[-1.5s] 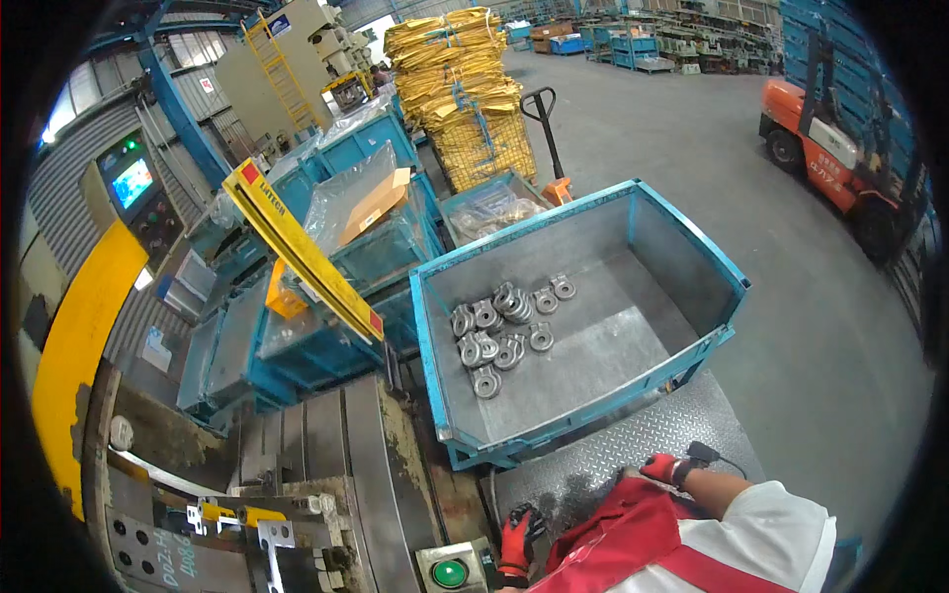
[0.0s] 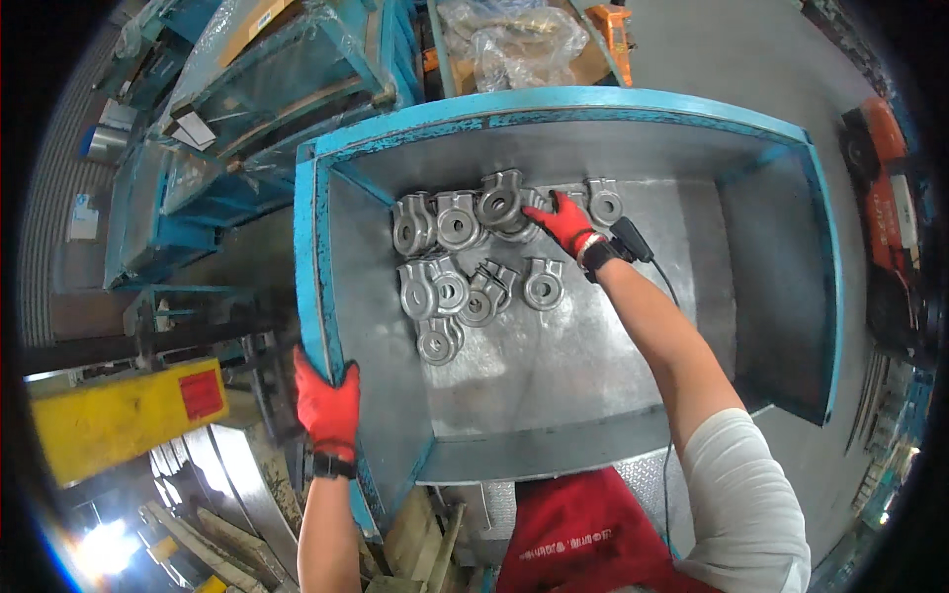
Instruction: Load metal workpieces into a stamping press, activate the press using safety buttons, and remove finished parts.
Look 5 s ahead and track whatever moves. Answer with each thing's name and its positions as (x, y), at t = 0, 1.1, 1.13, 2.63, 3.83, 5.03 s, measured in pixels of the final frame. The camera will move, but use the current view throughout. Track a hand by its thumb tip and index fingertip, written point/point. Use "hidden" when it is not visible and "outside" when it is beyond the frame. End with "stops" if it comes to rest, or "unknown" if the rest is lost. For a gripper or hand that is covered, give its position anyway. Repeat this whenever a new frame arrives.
stack of stamped metal brackets: (503, 200) (517, 296) (518, 305) (526, 384) (466, 571) (284, 556)
stack of stamped metal brackets: (517, 222) (546, 306) (546, 314) (562, 369) hidden (558, 370)
left hand: (351, 370)/(295, 348) (340, 368)/(290, 345) (341, 370)/(290, 346) (510, 393)/(514, 388) (435, 592)/(392, 564) (342, 587)/(335, 569)
right hand: (525, 211)/(556, 189) (520, 284)/(523, 264) (519, 291)/(525, 271) (545, 382)/(554, 346) (536, 529)/(517, 509) (292, 539)/(296, 519)

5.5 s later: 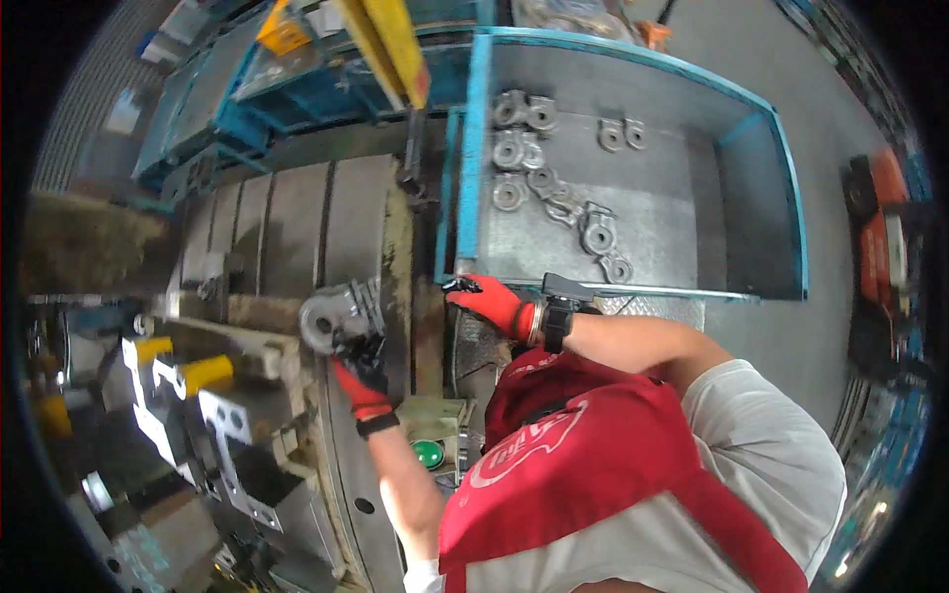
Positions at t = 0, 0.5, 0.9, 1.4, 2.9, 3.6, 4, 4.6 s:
stack of stamped metal brackets: (598, 233) (598, 233) (598, 233) (594, 249) (535, 350) (349, 370) (339, 387) (350, 388)
left hand: (341, 341)/(352, 329) (504, 300)/(511, 296) (581, 252)/(581, 260) (586, 264)/(588, 266) (537, 387)/(508, 361) (418, 460)/(397, 446) (373, 402)/(365, 388) (454, 387)/(450, 368)
right hand: (451, 297)/(449, 295) (603, 281)/(601, 283) (626, 257)/(631, 248) (592, 241)/(593, 218) (576, 328)/(551, 319) (357, 348)/(362, 343) (388, 369)/(384, 343) (573, 317)/(566, 320)

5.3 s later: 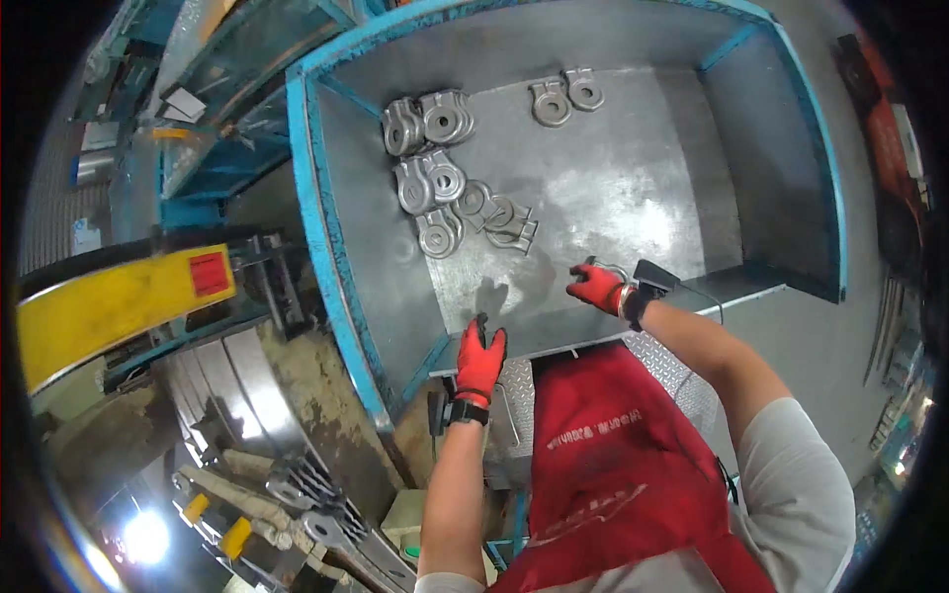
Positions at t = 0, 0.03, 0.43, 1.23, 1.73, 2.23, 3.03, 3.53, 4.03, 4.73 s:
stack of stamped metal brackets: (500, 216) (500, 216) (483, 206) (492, 224) (527, 239) (525, 235) (525, 235) (535, 242) (544, 247) (565, 281)
stamped metal ring bracket: (601, 281) (601, 281) (601, 281) (601, 281) (601, 281) (595, 281) (530, 247) (529, 232) (544, 254) (570, 283)
left hand: (494, 334)/(482, 319) (495, 332)/(479, 318) (491, 340)/(476, 331) (487, 335)/(473, 326) (487, 335)/(473, 327) (485, 335)/(472, 328) (502, 295)/(481, 285) (511, 241)/(504, 237) (533, 260)/(514, 246) (574, 304)/(522, 275)
right hand: (571, 289)/(575, 274) (563, 283)/(568, 262) (493, 231)/(481, 197) (508, 242)/(500, 217) (550, 245)/(519, 217) (591, 276)/(580, 261) (550, 239)/(552, 239) (539, 235)/(552, 208) (558, 252)/(575, 233) (599, 278)/(581, 275)

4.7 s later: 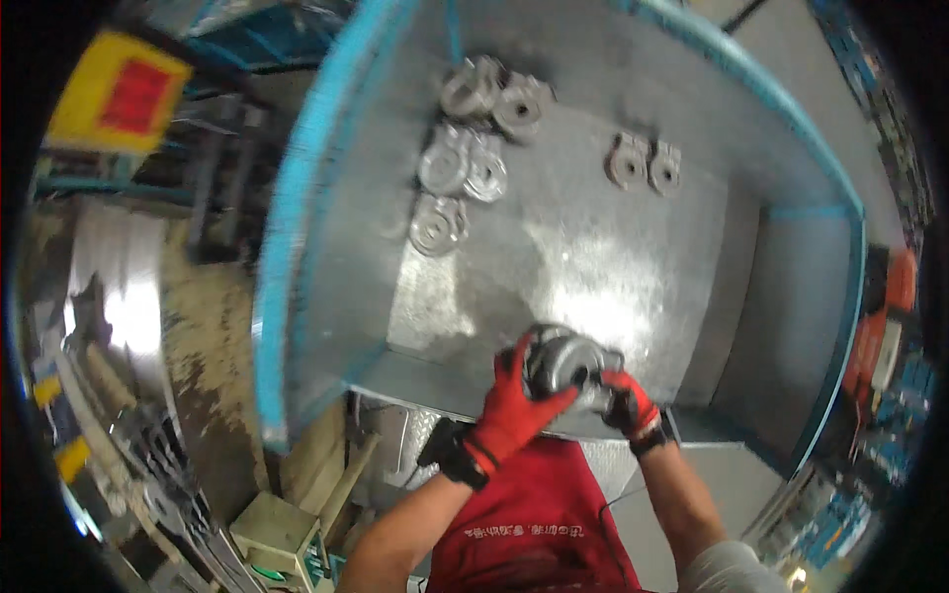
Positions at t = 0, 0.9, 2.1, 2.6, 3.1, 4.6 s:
stack of stamped metal brackets: (566, 363) (283, 576) (193, 539) stops
stamped metal ring bracket: (574, 369) (271, 586) (186, 543) (186, 543) (186, 543) hidden
stack of stamped metal brackets: (461, 163) (461, 163) (461, 163) (461, 163) (461, 163) (458, 253)
left hand: (570, 396)/(525, 334) outside (249, 572)/(223, 556) (337, 586)/(328, 554) (323, 342)/(259, 297) (486, 355)/(456, 300)
right hand: (599, 374)/(578, 360) (314, 588)/(283, 561) (328, 515)/(317, 509) (441, 491)/(417, 482) (584, 343)/(561, 332) (466, 241)/(495, 214)

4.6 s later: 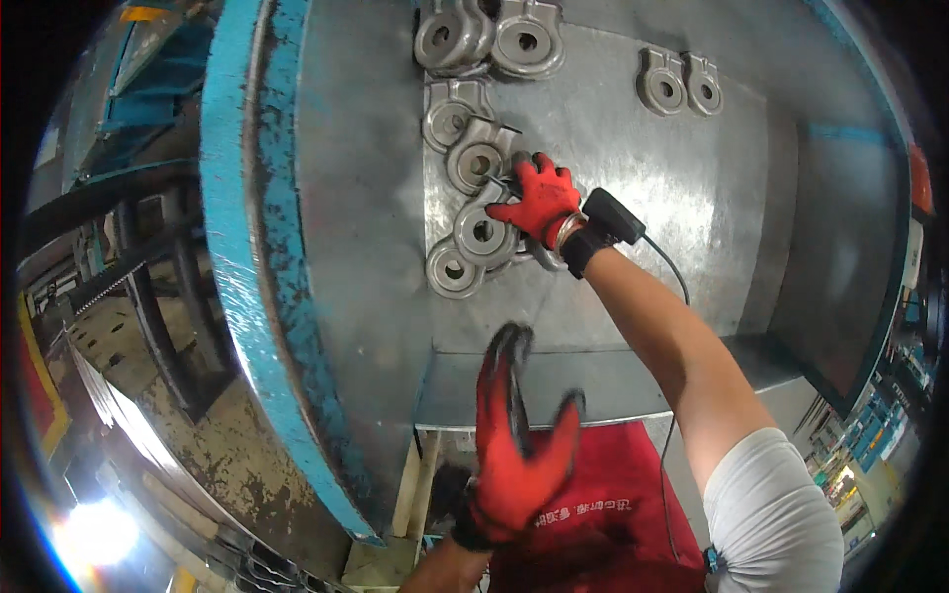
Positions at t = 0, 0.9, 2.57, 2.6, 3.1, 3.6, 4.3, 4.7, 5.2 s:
stack of stamped metal brackets: (489, 227) (502, 256) (516, 261) (517, 261) (579, 312) (603, 528) outside outside outside
left hand: (570, 402)/(522, 344) (483, 275)/(481, 263) (509, 291)/(504, 288) (514, 289)/(513, 286) (570, 337)/(506, 314) (585, 560)/(511, 523) outside outside outside
right hand: (496, 214)/(522, 170) (568, 279)/(581, 239) (534, 256)/(541, 233) (534, 256)/(541, 236) (602, 311)/(583, 300) (658, 467)/(619, 452) outside outside (332, 591)/(328, 587)

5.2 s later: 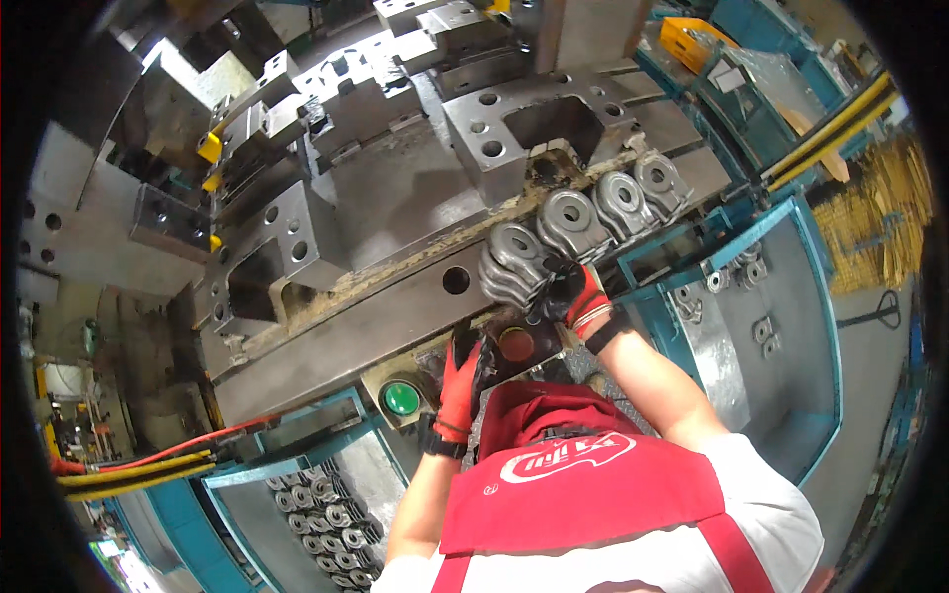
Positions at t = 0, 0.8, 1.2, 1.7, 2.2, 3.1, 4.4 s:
stack of stamped metal brackets: (517, 264) (541, 261) (541, 261) (541, 261) hidden hidden hidden
stamped metal ring bracket: (762, 329) (762, 329) (762, 329) (762, 329) (762, 329) (762, 329) (711, 342)
stamped metal ring bracket: (771, 345) (771, 345) (771, 345) (771, 345) (771, 345) (771, 345) (703, 347)
left hand: (482, 348)/(476, 326) (534, 332)/(522, 298) (676, 334)/(678, 317) (715, 262)/(714, 230) (721, 257)/(722, 227) (706, 251)/(707, 221) (708, 249)/(710, 219)
right hand: (553, 260)/(533, 255) (641, 326)/(629, 318) (708, 344)/(702, 337) (716, 358)/(710, 352) (669, 314)/(666, 316) (717, 334)/(724, 330) (697, 362)/(708, 355)

